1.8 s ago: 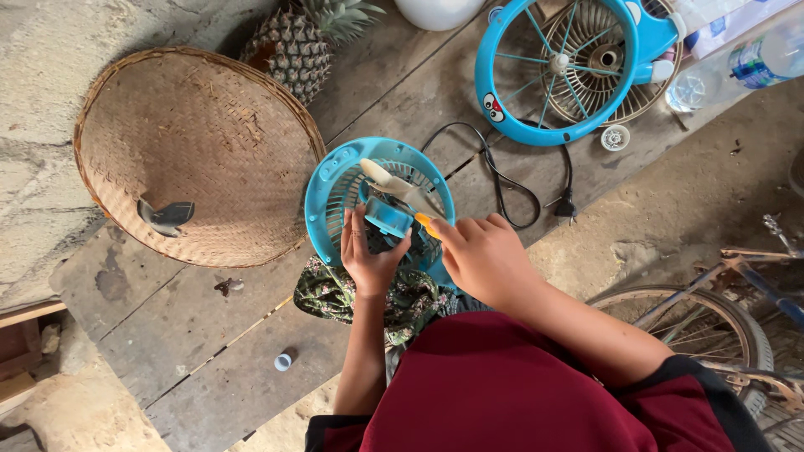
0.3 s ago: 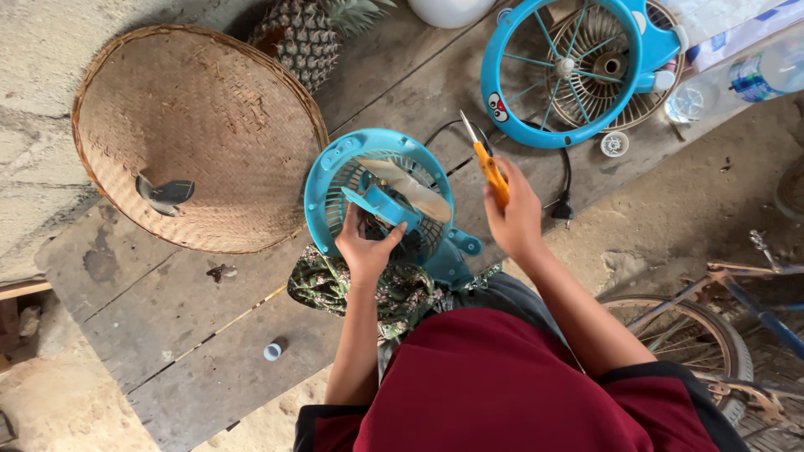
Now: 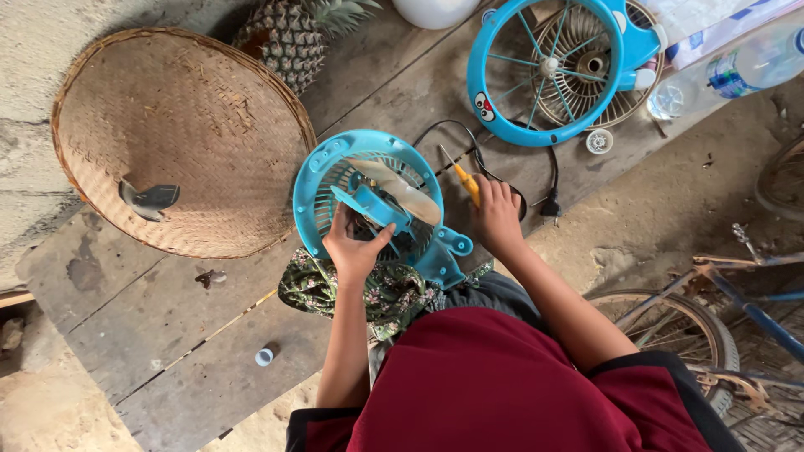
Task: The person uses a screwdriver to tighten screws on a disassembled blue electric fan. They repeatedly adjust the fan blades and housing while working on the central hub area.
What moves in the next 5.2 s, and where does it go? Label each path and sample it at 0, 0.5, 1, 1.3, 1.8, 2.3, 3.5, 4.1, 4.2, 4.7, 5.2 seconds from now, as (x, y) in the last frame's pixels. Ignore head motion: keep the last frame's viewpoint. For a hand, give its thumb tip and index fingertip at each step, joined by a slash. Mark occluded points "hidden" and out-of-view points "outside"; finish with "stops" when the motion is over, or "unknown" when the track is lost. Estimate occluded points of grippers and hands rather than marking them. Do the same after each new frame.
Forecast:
orange-handled screwdriver: (466, 180) (446, 196) (446, 196) (446, 196) (446, 196) (446, 196) (446, 196) (446, 196) (446, 196) (461, 174) (413, 240)
blue fan motor assembly with beige blades: (381, 202) (385, 195) (381, 191) (381, 191) (380, 195) (384, 195) (378, 193) (372, 195) (372, 196) (362, 195) (359, 189)
left hand: (391, 225)/(354, 195) (398, 224)/(351, 189) (398, 222)/(350, 187) (400, 224)/(353, 187) (397, 225)/(349, 188) (395, 223)/(351, 187) (394, 223)/(353, 191) (380, 221)/(356, 191) (377, 222)/(355, 192) (359, 218)/(347, 190) (369, 213)/(340, 190)
right hand: (472, 207)/(477, 176) (418, 211)/(406, 185) (405, 200)/(404, 186) (399, 190)/(407, 187) (399, 195)/(404, 194) (424, 166)/(424, 168) (405, 215)/(394, 193) (427, 210)/(439, 204) (454, 177)/(467, 172) (464, 182)/(477, 179) (435, 237)/(447, 231)

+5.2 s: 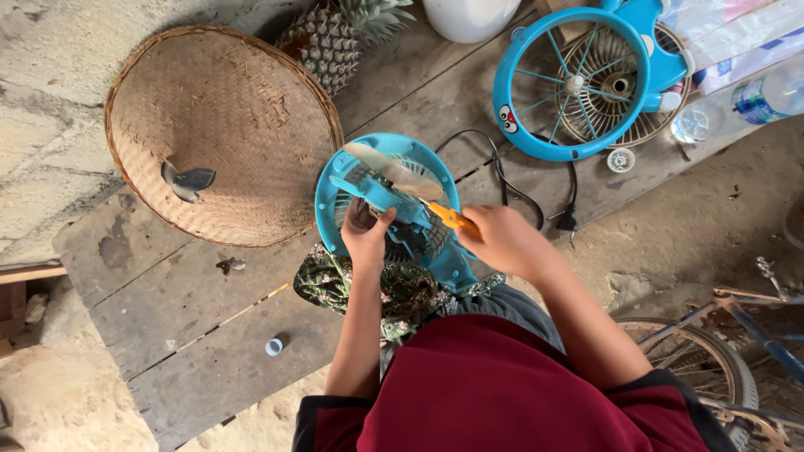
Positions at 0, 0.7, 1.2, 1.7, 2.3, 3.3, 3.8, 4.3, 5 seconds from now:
orange-handled screwdriver: (446, 216) (432, 218) (432, 221) (439, 226) (447, 219) (441, 221) (441, 220) (434, 229) (423, 214)
blue fan motor assembly with beige blades: (383, 188) (386, 191) (387, 195) (396, 201) (403, 201) (402, 201) (402, 202) (390, 190) (389, 191)
left hand: (390, 212)/(364, 188) (403, 214)/(372, 188) (405, 219)/(370, 191) (409, 223)/(373, 193) (411, 226)/(369, 194) (413, 227)/(377, 190) (413, 228)/(377, 193) (395, 213)/(376, 188) (386, 206)/(376, 186)
right hand: (456, 236)/(467, 232) (439, 237)/(452, 234) (443, 241)/(453, 237) (448, 245)/(458, 239) (456, 247)/(459, 224) (450, 243)/(447, 222) (452, 246)/(451, 226) (453, 263)/(456, 244) (437, 236)/(443, 218)

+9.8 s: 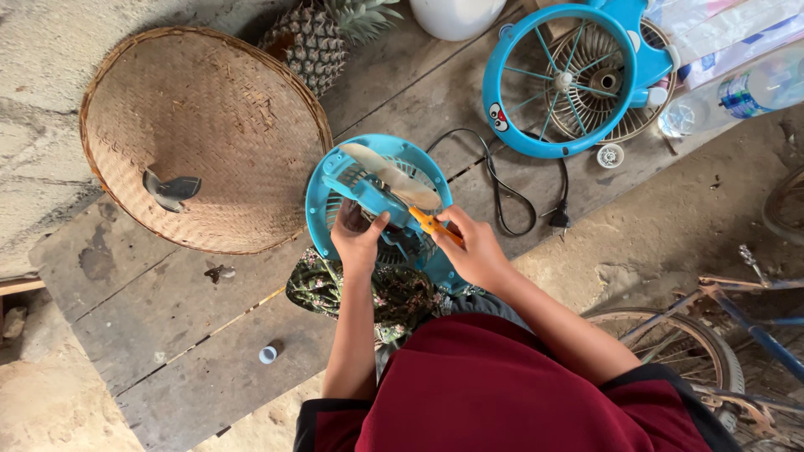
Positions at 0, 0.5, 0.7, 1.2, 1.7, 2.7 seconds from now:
orange-handled screwdriver: (428, 223) (429, 222) (433, 228) (429, 232) (429, 230) (430, 244)
blue fan motor assembly with beige blades: (381, 193) (382, 196) (385, 201) (391, 206) (391, 207) (374, 199)
left hand: (386, 215)/(357, 189) (398, 218)/(354, 192) (401, 223)/(358, 197) (403, 231)/(362, 199) (401, 230)/(362, 200) (379, 218)/(352, 193)
right hand: (434, 234)/(440, 221) (436, 232)/(441, 223) (438, 243)/(448, 230) (441, 252)/(436, 231) (445, 253)/(437, 233) (440, 264)/(435, 238)

